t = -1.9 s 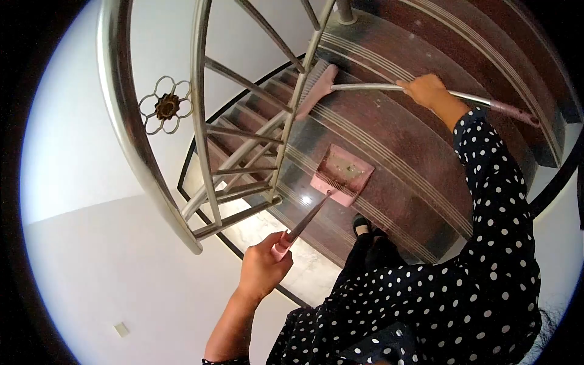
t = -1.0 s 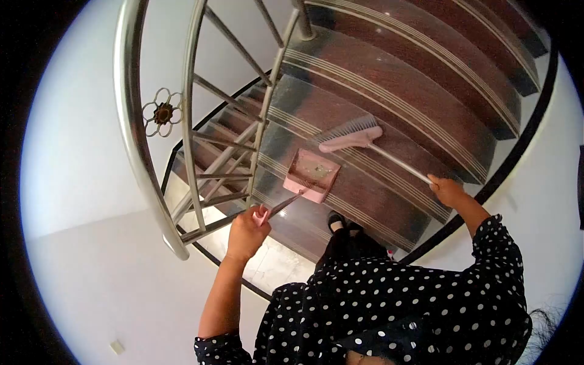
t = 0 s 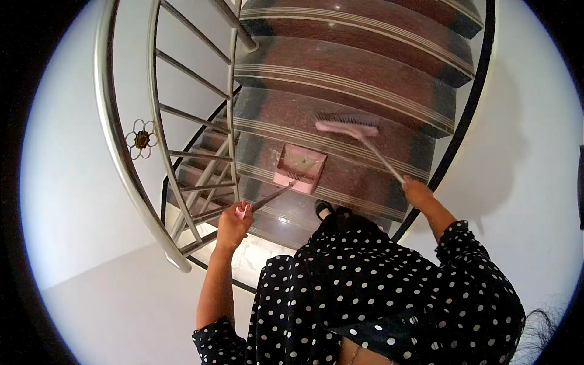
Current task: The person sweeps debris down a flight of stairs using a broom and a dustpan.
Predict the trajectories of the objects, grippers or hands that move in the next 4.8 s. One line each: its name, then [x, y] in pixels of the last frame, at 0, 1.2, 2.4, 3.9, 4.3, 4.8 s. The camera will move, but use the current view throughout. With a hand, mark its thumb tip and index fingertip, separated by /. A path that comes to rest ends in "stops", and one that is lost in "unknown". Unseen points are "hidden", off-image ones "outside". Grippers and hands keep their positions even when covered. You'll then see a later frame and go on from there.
pink broom with metal handle: [385, 162] [375, 194] [361, 176] [381, 231] [402, 270] [403, 256]
pink long-handled dustpan: [299, 170] [336, 177] [313, 187] [289, 185] [310, 186] [318, 180]
left hand: [251, 216]/[250, 211] [279, 207]/[275, 200] [262, 212]/[256, 201] [241, 197]/[241, 207] [247, 200]/[244, 202] [245, 194]/[243, 192]
right hand: [403, 187]/[405, 178] [383, 221]/[385, 203] [372, 211]/[374, 188] [386, 266]/[385, 248] [394, 297]/[396, 295] [399, 270]/[400, 270]

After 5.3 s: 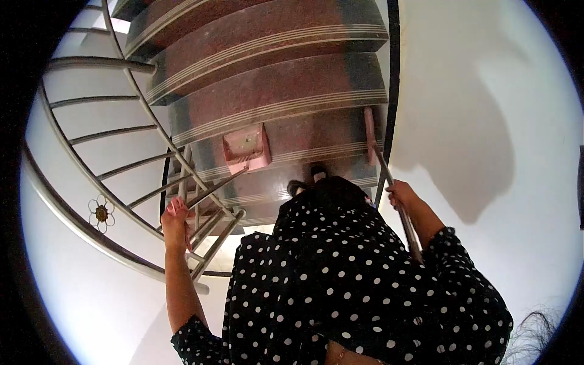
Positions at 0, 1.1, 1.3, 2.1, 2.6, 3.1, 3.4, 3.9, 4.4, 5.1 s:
pink broom with metal handle: [388, 177] [365, 180] [358, 184] [272, 220] [272, 203] [227, 197] [219, 190] [219, 171] [221, 168] [259, 174]
pink long-handled dustpan: [246, 151] [218, 196] [215, 214] [223, 255] [223, 243] [218, 239] [213, 238] [209, 234] [210, 229] [216, 232]
left hand: [184, 207]/[184, 205] [197, 247]/[191, 239] [198, 264]/[193, 257] [215, 292]/[212, 286] [216, 271]/[215, 269] [224, 264]/[221, 258] [221, 262]/[218, 255] stops
right hand: [386, 190]/[388, 190] [367, 189]/[371, 192] [360, 193]/[364, 195] [281, 229]/[282, 225] [281, 214]/[278, 203] [243, 207]/[235, 192] [236, 198]/[228, 186] [239, 170]/[229, 163] [243, 165]/[229, 160] [286, 181]/[273, 167]

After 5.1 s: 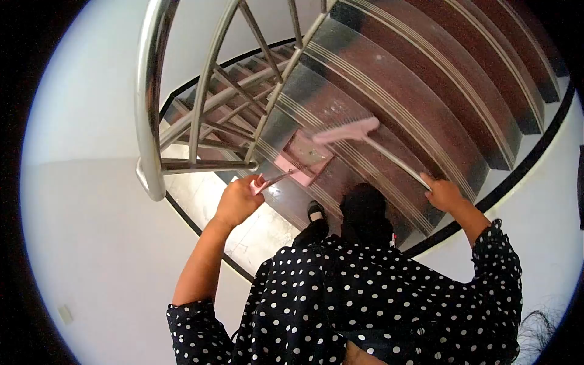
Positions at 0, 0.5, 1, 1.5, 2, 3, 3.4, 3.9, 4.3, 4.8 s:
pink broom with metal handle: [401, 164] [406, 198] [395, 215] [415, 252] [379, 235] [397, 243] [383, 234] [394, 245] [388, 251] [375, 268]
pink long-handled dustpan: [303, 160] [320, 178] [331, 183] [333, 188] [350, 188] [354, 204] [347, 204] [321, 204] [321, 206] [323, 229]
left hand: [259, 196]/[258, 182] [267, 213]/[269, 198] [282, 207]/[282, 196] [279, 214]/[281, 200] [294, 214]/[294, 202] [292, 219]/[293, 204] [294, 221]/[290, 201] [290, 216]/[288, 206] [298, 222]/[295, 209] [269, 244]/[267, 231]
right hand: [428, 196]/[424, 173] [425, 232]/[426, 210] [403, 253]/[408, 231] [406, 275]/[416, 259] [384, 265]/[388, 245] [399, 275]/[404, 252] [388, 264]/[394, 243] [408, 280]/[407, 256] [405, 288]/[402, 271] [370, 294]/[378, 280]

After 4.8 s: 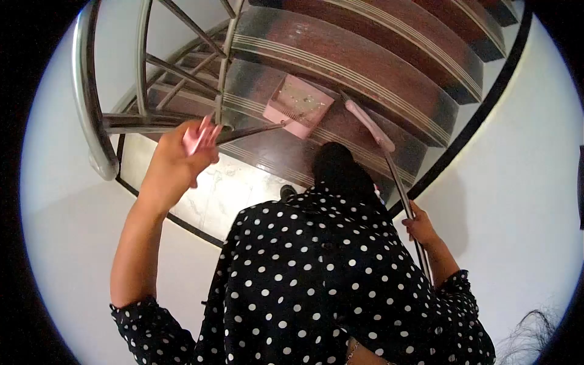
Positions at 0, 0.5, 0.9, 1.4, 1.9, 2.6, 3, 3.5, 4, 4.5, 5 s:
pink broom with metal handle: [401, 187] [417, 216] [408, 216] [377, 201] [392, 217] [340, 179] [332, 172] [294, 129] [280, 119] [290, 111] [292, 94]
pink long-handled dustpan: [297, 108] [271, 168] [253, 188] [243, 175] [230, 184] [242, 179] [240, 180] [233, 173] [227, 164] [228, 148] [240, 134]
left hand: [216, 152]/[213, 137] [161, 256]/[161, 246] [170, 243]/[171, 238] [186, 215]/[189, 205] [189, 212]/[192, 201] [200, 200]/[200, 189] [199, 206]/[198, 196] [199, 204]/[198, 196] [196, 205]/[197, 194] [194, 203]/[195, 191] [197, 195]/[197, 184]
right hand: [404, 223]/[409, 202] [410, 229]/[411, 229] [405, 227]/[409, 228] [368, 204]/[371, 207] [386, 232]/[387, 227] [342, 205]/[351, 183] [333, 194]/[338, 173] [306, 150]/[305, 128] [298, 146]/[293, 122] [322, 135]/[310, 116] [328, 108]/[310, 94]

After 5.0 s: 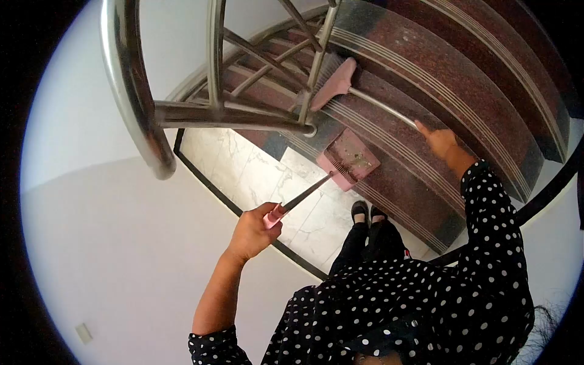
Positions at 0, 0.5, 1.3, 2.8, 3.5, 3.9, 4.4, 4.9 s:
pink broom with metal handle: [399, 115] [401, 115] [396, 97] [458, 196] [469, 251] [445, 253] [398, 252] [443, 272]
pink long-handled dustpan: [347, 161] [349, 155] [358, 154] [347, 197] [346, 213] [344, 216] [343, 224] [350, 231]
left hand: [279, 224]/[280, 209] [278, 225]/[281, 214] [281, 224]/[281, 212] [279, 228]/[280, 213] [276, 242]/[278, 226] [282, 234]/[280, 222] [281, 233]/[284, 223] [283, 236]/[287, 226]
right hand: [435, 143]/[419, 121] [437, 145]/[422, 124] [425, 112]/[415, 96] [472, 229]/[476, 208] [463, 282]/[473, 268] [432, 270]/[444, 260] [392, 279]/[408, 258] [427, 294]/[439, 282]

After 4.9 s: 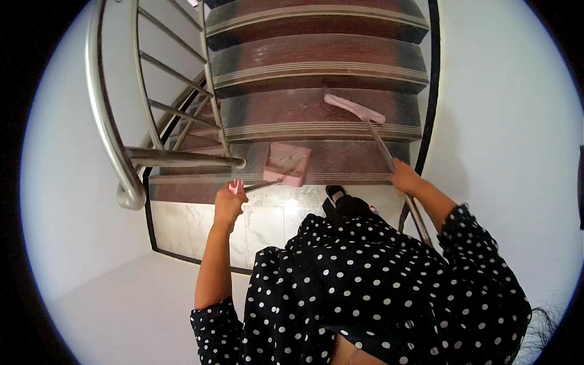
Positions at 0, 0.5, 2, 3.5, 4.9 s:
pink broom with metal handle: [386, 155] [338, 175] [423, 200] [349, 205] [317, 203]
pink long-handled dustpan: [286, 165] [295, 164] [309, 182] [275, 221] [265, 216]
left hand: [244, 196]/[243, 190] [246, 196]/[243, 193] [227, 247]/[224, 244] [246, 268]/[243, 260] [248, 265]/[244, 259]
right hand: [391, 179]/[393, 167] [350, 197]/[346, 177] [416, 210]/[418, 219] [346, 216]/[349, 213] [326, 215]/[324, 201]

